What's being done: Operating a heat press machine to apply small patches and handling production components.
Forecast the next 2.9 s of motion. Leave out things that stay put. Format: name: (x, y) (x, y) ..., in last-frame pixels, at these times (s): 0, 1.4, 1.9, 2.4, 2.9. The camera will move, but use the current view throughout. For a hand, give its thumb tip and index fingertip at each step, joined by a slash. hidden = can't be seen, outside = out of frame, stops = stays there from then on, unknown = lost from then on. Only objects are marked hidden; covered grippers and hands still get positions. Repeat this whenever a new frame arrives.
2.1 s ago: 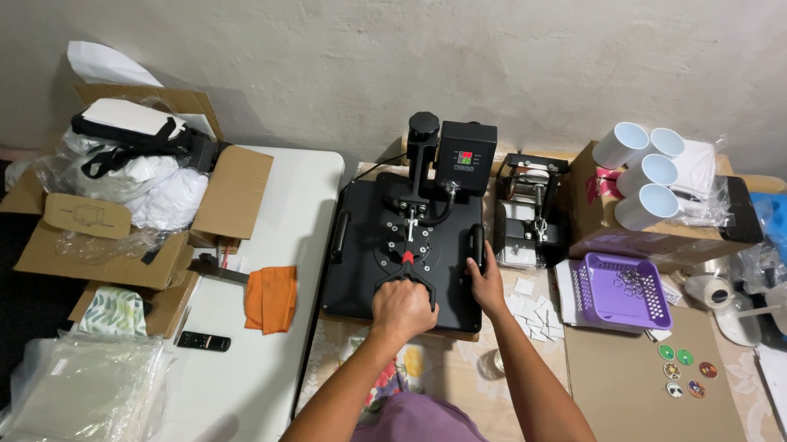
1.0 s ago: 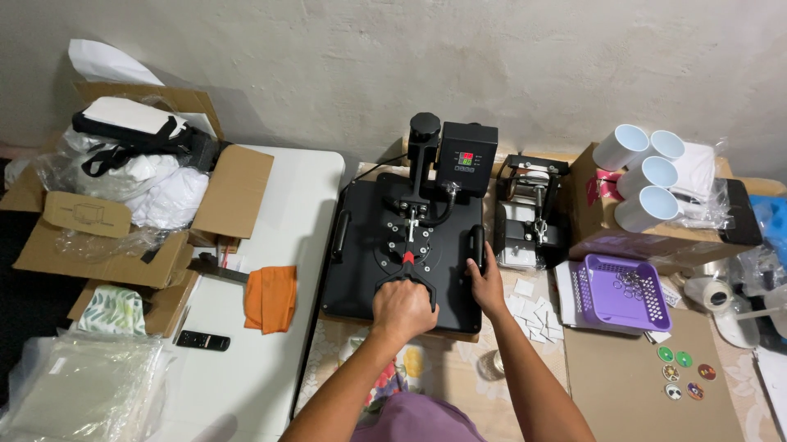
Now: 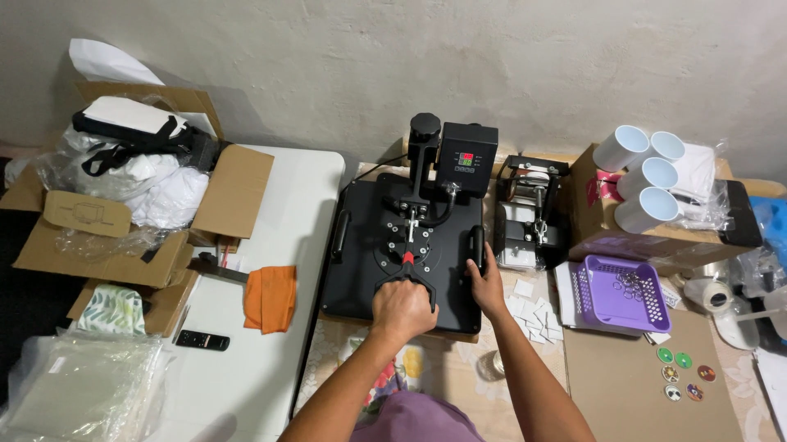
clear drinking glass: (491, 366) (491, 366) (491, 366) (491, 366) (517, 360)
right hand: (470, 259)/(487, 240) (470, 260)/(486, 241) (473, 263)/(487, 244) (517, 343)/(548, 321) (500, 370)/(529, 351)

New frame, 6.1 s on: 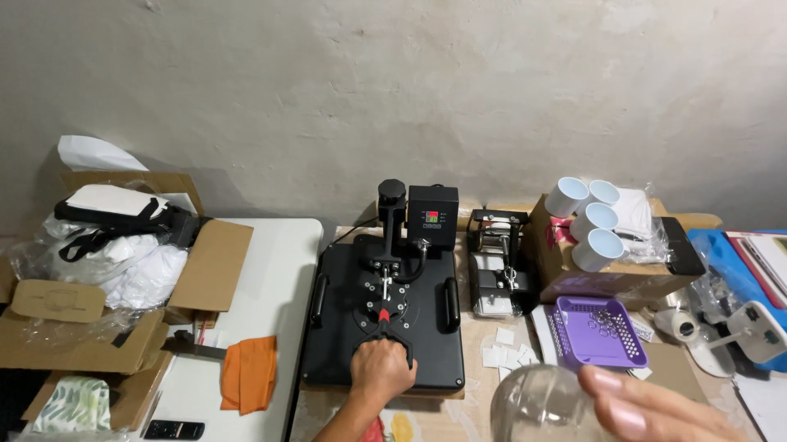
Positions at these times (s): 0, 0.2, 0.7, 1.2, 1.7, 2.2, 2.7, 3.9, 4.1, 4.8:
clear drinking glass: (544, 408) (578, 379) (528, 386) (520, 436) (508, 433) hidden hidden hidden hidden hidden
right hand: outside/(595, 386) (547, 426)/(598, 327) (511, 396)/(539, 377) outside/(535, 423) (504, 384)/(540, 368) (447, 305)/(463, 291) (446, 301)/(463, 281) stops

